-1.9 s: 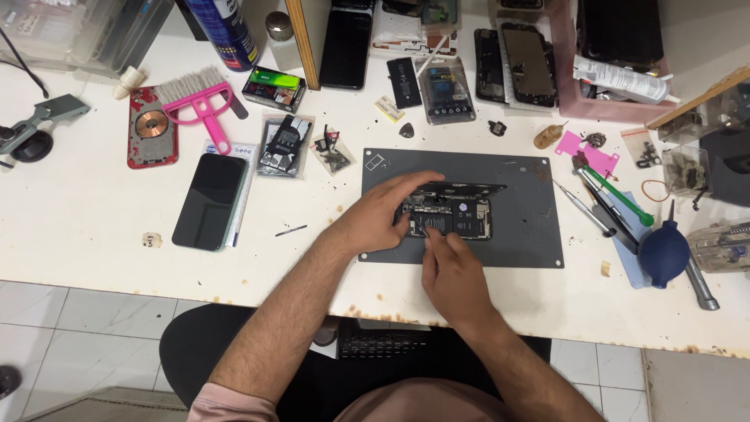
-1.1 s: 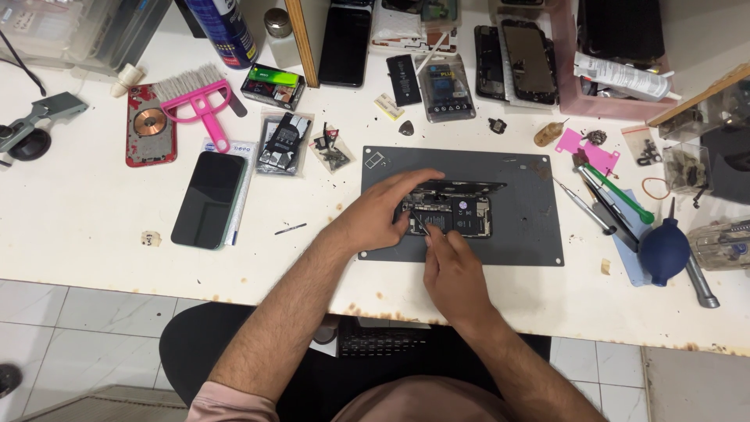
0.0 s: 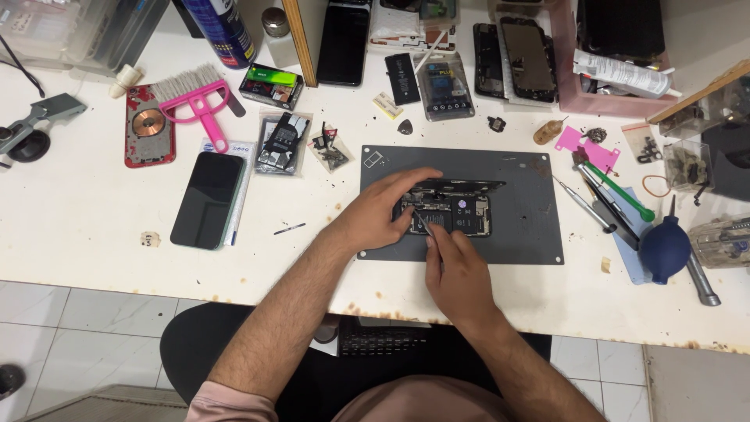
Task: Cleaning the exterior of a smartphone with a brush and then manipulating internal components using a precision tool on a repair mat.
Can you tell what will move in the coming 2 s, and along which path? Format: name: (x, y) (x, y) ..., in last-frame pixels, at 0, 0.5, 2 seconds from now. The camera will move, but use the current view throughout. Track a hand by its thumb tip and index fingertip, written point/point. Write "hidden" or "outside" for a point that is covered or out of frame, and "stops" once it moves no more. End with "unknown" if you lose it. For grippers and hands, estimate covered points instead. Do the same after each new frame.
small thin pry tool: (428, 227) (427, 229) (451, 251)
right hand: (431, 241)/(428, 227) (431, 242)/(429, 228) (478, 191)/(487, 172)

